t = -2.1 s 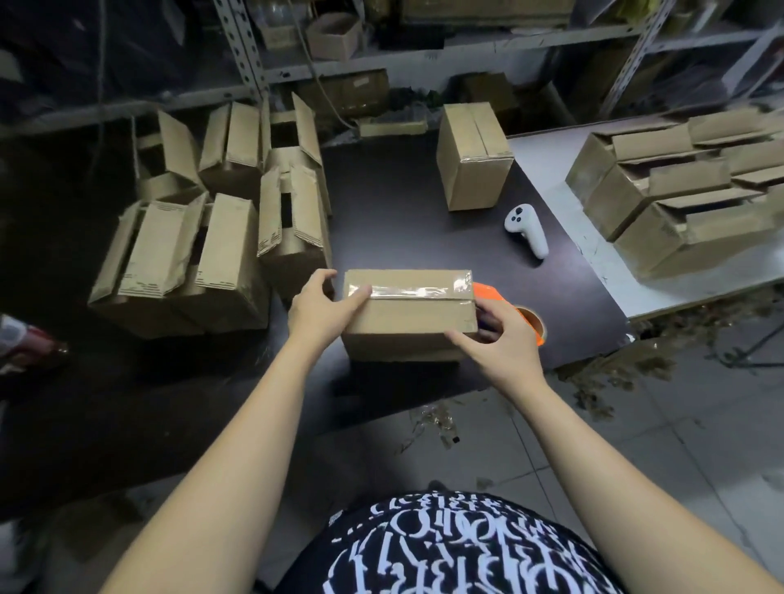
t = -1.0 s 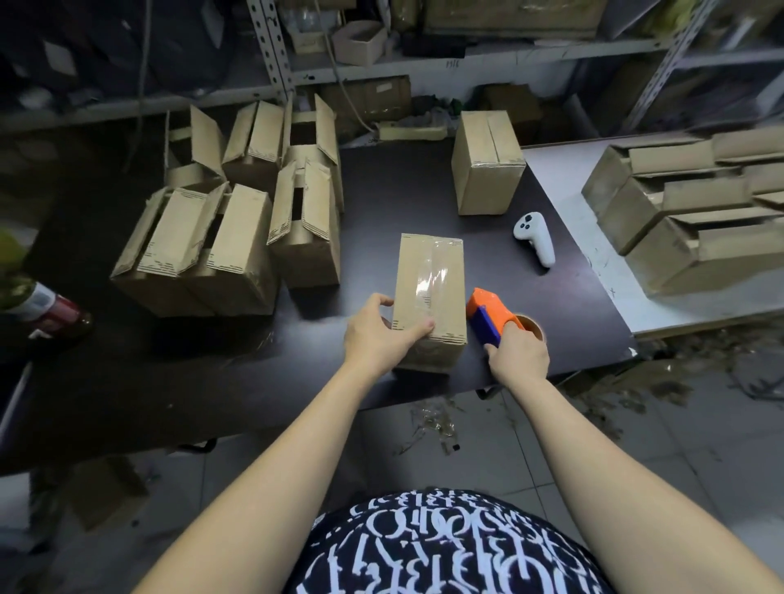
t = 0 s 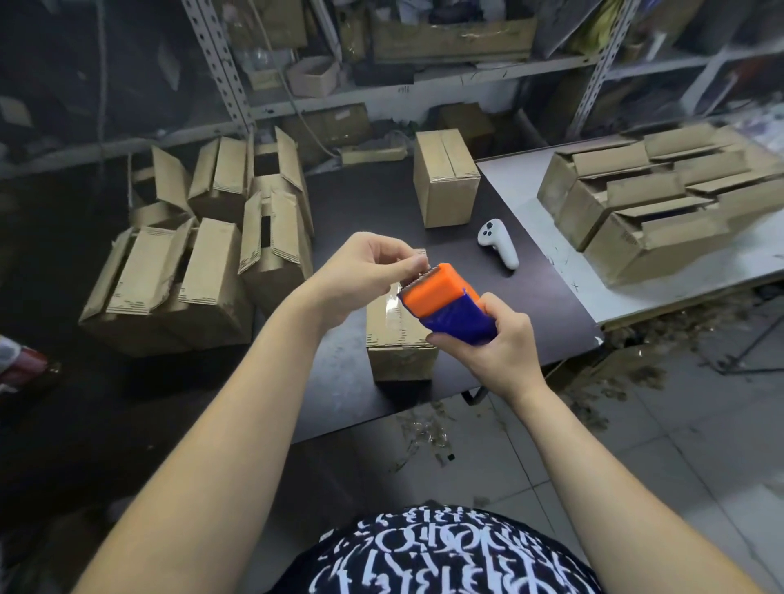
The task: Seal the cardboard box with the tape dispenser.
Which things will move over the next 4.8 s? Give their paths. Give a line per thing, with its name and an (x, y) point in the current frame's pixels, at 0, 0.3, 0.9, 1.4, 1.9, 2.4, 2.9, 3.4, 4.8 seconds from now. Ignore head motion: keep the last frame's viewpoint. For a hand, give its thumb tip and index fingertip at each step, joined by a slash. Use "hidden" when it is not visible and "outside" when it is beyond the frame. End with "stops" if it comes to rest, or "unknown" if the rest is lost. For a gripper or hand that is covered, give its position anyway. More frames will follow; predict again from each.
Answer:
orange and blue tape dispenser: (451, 309) (442, 310) (476, 334) (471, 318) (478, 307) (465, 317) stops
strip of clear tape: hidden hidden (415, 247) (421, 244) (429, 256) (406, 268) (398, 307) (404, 351) (401, 354)
left hand: (426, 256)/(428, 276) (421, 260)/(420, 274) (374, 188)/(375, 198) (395, 210)/(397, 216) (415, 245)/(416, 245) (399, 261)/(396, 259) (368, 273)/(364, 279) (356, 310)/(357, 316) (363, 341)/(361, 350)
right hand: (430, 338)/(465, 321) (424, 335)/(455, 321) (463, 351)/(492, 357) (460, 332)/(482, 350) (470, 323)/(485, 324) (434, 291)/(404, 272) (426, 333)/(428, 334) (440, 358)/(444, 349) (435, 344)/(444, 342)

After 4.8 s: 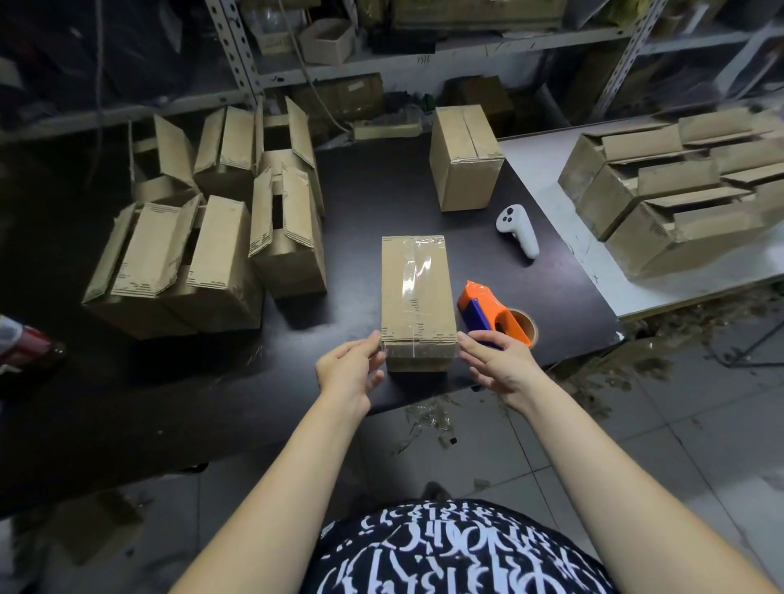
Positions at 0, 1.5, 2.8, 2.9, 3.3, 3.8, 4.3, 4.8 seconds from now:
small cardboard box: (418, 303) (418, 303) (418, 303) (418, 303) (418, 300) (407, 281) (406, 205) (418, 163)
strip of clear tape: (419, 347) (423, 334) (419, 339) (419, 338) (420, 336) (408, 301) (407, 226) (424, 174)
left hand: (380, 332)/(378, 341) (388, 336)/(391, 332) (423, 342)/(385, 338) (414, 346)/(385, 338) (392, 351)/(382, 319) (382, 304)/(374, 287) (388, 226)/(380, 214) (407, 174)/(403, 163)
right hand: (456, 338)/(464, 335) (456, 343)/(455, 334) (433, 346)/(455, 348) (439, 346)/(453, 339) (463, 348)/(459, 322) (434, 300)/(437, 295) (430, 217)/(432, 217) (447, 165)/(449, 166)

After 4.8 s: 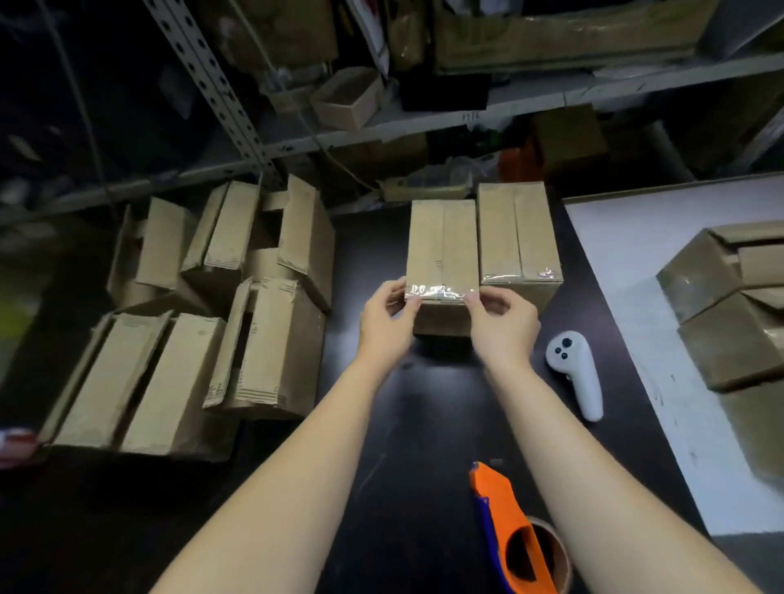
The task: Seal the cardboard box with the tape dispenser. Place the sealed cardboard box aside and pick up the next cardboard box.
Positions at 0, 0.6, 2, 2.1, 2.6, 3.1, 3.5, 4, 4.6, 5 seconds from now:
orange and blue tape dispenser: (517, 536) (517, 536) (517, 536) (517, 536) (517, 536) (517, 536) (517, 536) (517, 536) (507, 506) (504, 540)
small cardboard box: (270, 347) (270, 347) (282, 404) (289, 415) (347, 512) (351, 552) (348, 543) (345, 547) (340, 565) outside
left hand: (416, 299)/(414, 281) (223, 307)/(221, 288) (240, 380)/(235, 334) (247, 395)/(240, 347) (286, 496)/(269, 437) (294, 555)/(287, 494) (295, 535)/(293, 471) (306, 529)/(294, 467) (302, 530)/(291, 472) (274, 525)/(273, 470)
right hand: (472, 292)/(476, 292) (334, 366)/(330, 360) (324, 454)/(312, 434) (334, 468)/(321, 453) (393, 547)/(421, 494) (399, 563)/(411, 502) (423, 538)/(417, 488) (424, 532)/(435, 490) (484, 551)/(512, 551) (468, 584)/(482, 583)

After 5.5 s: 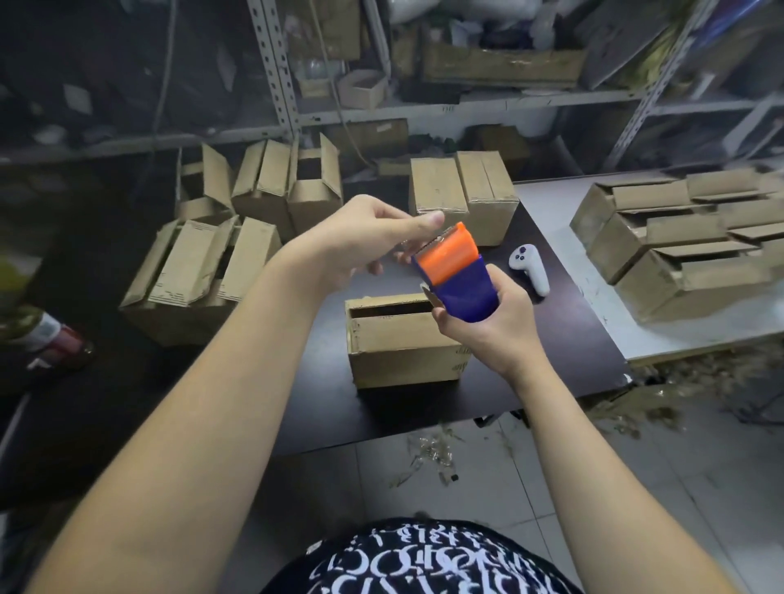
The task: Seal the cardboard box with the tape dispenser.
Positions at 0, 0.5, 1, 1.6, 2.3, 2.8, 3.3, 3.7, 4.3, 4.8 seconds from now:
orange and blue tape dispenser: (457, 276) (435, 282) (428, 288) (447, 302) (447, 295) (424, 290) (422, 301) (423, 303) (423, 305) (410, 307)
left hand: (445, 215)/(434, 244) (402, 231)/(402, 240) (395, 234)/(395, 239) (364, 211)/(370, 221) (374, 332)/(346, 271) (369, 339)/(326, 280) (369, 346)/(335, 291) (370, 344)/(337, 289) (322, 308)/(330, 316) (317, 320)/(325, 329)
right hand: (435, 313)/(461, 299) (415, 326)/(450, 287) (415, 331)/(448, 291) (439, 344)/(472, 308) (423, 315)/(458, 285) (408, 292)/(428, 278) (405, 305)/(424, 289) (405, 307)/(429, 295) (406, 313)/(426, 294) (391, 311)/(414, 296)

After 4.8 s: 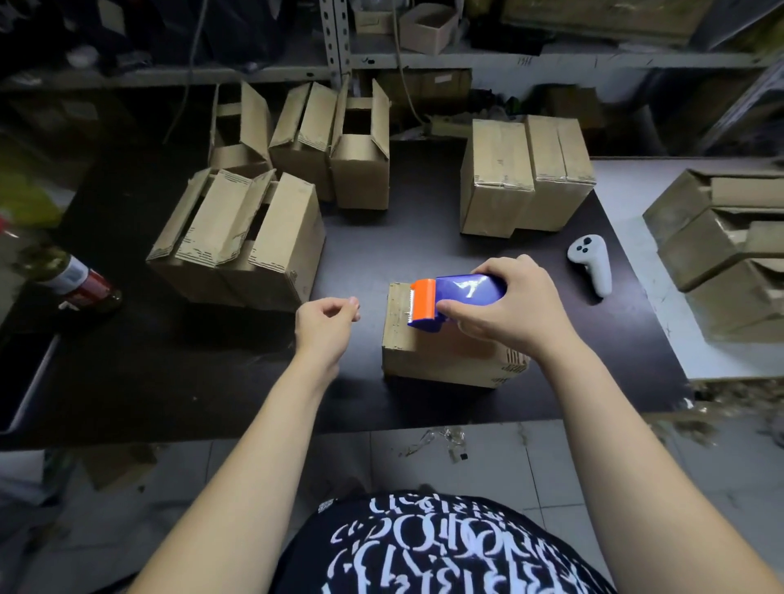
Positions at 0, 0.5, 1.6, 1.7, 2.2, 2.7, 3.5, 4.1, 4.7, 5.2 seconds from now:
orange and blue tape dispenser: (457, 298) (457, 298) (490, 300) (500, 300) (537, 311) (551, 310) (606, 349) (574, 359) (577, 332) (550, 326)
small cardboard box: (451, 337) (451, 337) (461, 332) (460, 333) (449, 327) (465, 323) (472, 321) (472, 320) (461, 296) (438, 289)
left hand: (353, 299)/(360, 310) (383, 331)/(380, 319) (414, 329)/(420, 289) (413, 329)/(420, 290) (424, 283)/(419, 297) (434, 272)/(428, 289) (438, 273)/(433, 278) (440, 269)/(436, 279) (433, 283)/(416, 267) (428, 287)/(390, 282)
right hand: (441, 306)/(468, 290) (465, 288)/(467, 276) (483, 301)/(489, 287) (496, 301)/(503, 285) (528, 313)/(534, 299) (545, 314)/(557, 296) (604, 366)/(614, 345) (569, 365)/(581, 356) (579, 319)/(581, 325) (547, 322)/(555, 320)

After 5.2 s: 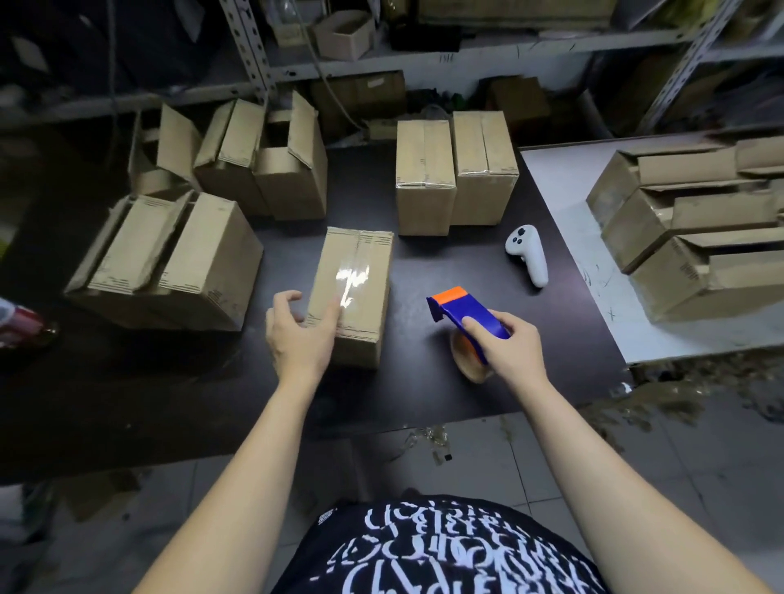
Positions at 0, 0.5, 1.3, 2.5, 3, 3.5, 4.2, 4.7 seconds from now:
orange and blue tape dispenser: (469, 323) (425, 319) (359, 337) (389, 383) (408, 348) (414, 359) (340, 409) (340, 409)
small cardboard box: (350, 296) (351, 298) (327, 317) stops
strip of clear tape: hidden hidden hidden (333, 289) (389, 287) (304, 325) (312, 342) (333, 355)
left hand: (337, 296)/(303, 294) (339, 302)/(313, 289) (354, 273)/(364, 267) (279, 240)/(279, 243) (345, 301)/(345, 306) (301, 292)/(293, 286) (280, 299)/(277, 309) (271, 309)/(271, 312)
right hand: (465, 320)/(476, 317) (450, 309)/(435, 319) (389, 365)/(409, 356) (402, 375)/(440, 401) (423, 313)/(441, 357) (424, 351)/(449, 360) (333, 354)/(331, 364) (381, 362)/(381, 358)

